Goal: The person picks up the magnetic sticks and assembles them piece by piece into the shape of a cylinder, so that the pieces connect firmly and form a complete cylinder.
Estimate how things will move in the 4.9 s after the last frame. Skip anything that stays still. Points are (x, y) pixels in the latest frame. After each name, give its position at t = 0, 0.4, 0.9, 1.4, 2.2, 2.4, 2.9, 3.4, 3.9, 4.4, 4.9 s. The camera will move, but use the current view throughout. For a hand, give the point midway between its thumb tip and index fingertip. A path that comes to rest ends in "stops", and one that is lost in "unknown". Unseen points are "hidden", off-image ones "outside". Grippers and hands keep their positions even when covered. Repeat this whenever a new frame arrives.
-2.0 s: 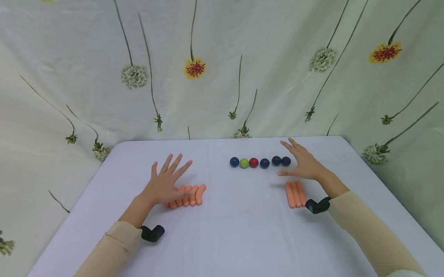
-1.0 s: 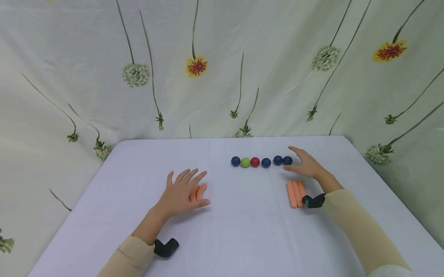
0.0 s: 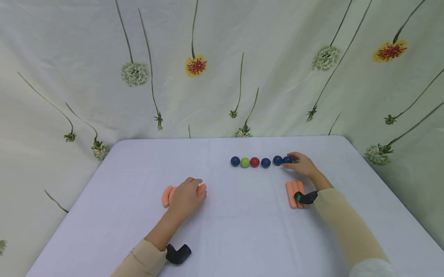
dark blue magnetic ball: (287, 160) (287, 160) (288, 160) (289, 159) (286, 160) (283, 161) (271, 165) (262, 168) (252, 171) (246, 173) (243, 174)
curved peach magnetic stick: (202, 189) (202, 189) (205, 190) (206, 190) (207, 184) (209, 184) (213, 181) (218, 180) (222, 180) (225, 179) (228, 179)
left hand: (194, 187) (193, 192) (193, 195) (195, 195) (200, 184) (202, 183) (206, 182) (210, 181) (214, 180) (218, 180) (220, 180)
right hand: (276, 159) (277, 160) (277, 161) (279, 159) (275, 160) (272, 161) (260, 165) (252, 169) (242, 172) (235, 174) (231, 175)

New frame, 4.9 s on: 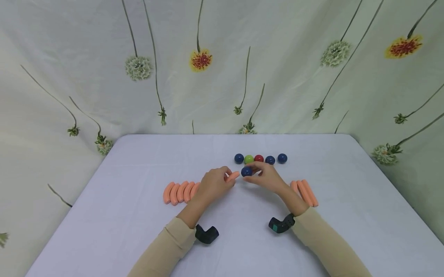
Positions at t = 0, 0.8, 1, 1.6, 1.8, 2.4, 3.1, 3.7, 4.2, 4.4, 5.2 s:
dark blue magnetic ball: (247, 172) (248, 175) (249, 176) (249, 181) (249, 181) (249, 183) stops
left hand: (224, 178) (227, 180) (229, 180) (229, 181) (230, 181) (232, 178) (234, 177) (221, 176) (210, 180) (205, 180) (192, 183)
right hand: (235, 172) (237, 175) (238, 176) (239, 180) (239, 180) (239, 184) stops

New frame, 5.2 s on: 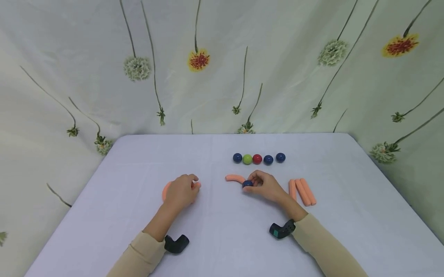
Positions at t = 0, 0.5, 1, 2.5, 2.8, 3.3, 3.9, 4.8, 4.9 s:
curved peach magnetic stick: (196, 185) (200, 189) (203, 188) (232, 202) (234, 201) (241, 199) stops
left hand: (190, 183) (191, 193) (195, 189) (218, 199) (220, 203) (228, 198) (232, 196) stops

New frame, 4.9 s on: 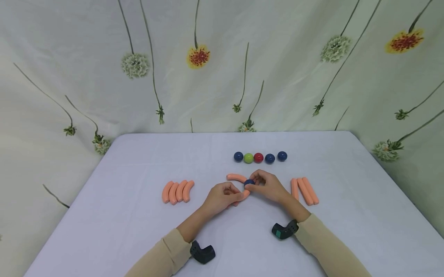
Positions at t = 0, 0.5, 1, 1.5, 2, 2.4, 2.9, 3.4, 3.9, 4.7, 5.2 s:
dark blue magnetic ball: (249, 182) (249, 183) (248, 183) (246, 185) (244, 185) (243, 185) (239, 186) (236, 190) (233, 190) stops
curved peach magnetic stick: (237, 177) (236, 177) (234, 182) (231, 184) (230, 186) (232, 190) (235, 203) (239, 210) (243, 207) stops
curved peach magnetic stick: (245, 196) (245, 196) (245, 201) (246, 203) (248, 203) (254, 201) (251, 188) (249, 188) (247, 184) (244, 182) (244, 182)
left hand: (233, 194) (234, 194) (232, 194) (223, 181) (222, 185) (225, 188) (225, 189) (230, 188) stops
right hand: (239, 183) (239, 183) (238, 182) (236, 184) (239, 194) (241, 191) (236, 186) (233, 188) (237, 182) (263, 162) (272, 157)

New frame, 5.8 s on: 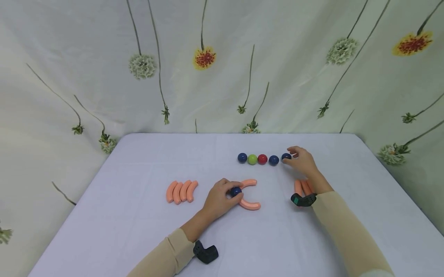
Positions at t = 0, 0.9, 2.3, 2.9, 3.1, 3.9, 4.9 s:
dark blue magnetic ball: (287, 158) (289, 157) (278, 166) (265, 177) (264, 179) (262, 182) (259, 180)
right hand: (277, 154) (278, 157) (268, 167) (254, 177) (253, 179) stops

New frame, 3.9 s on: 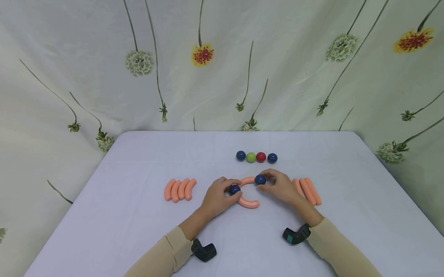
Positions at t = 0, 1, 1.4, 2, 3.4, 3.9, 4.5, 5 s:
dark blue magnetic ball: (234, 189) (234, 192) (235, 203) (236, 209) stops
curved peach magnetic stick: (248, 204) (249, 204) (250, 208) (253, 213) stops
curved peach magnetic stick: (246, 181) (245, 180) (242, 183) (238, 190) (233, 190) stops
dark blue magnetic ball: (260, 180) (257, 178) (251, 180) (249, 184) (242, 183) stops
right hand: (249, 180) (250, 179) (247, 181) (247, 182) (266, 152) (263, 158) (264, 158) (267, 157)

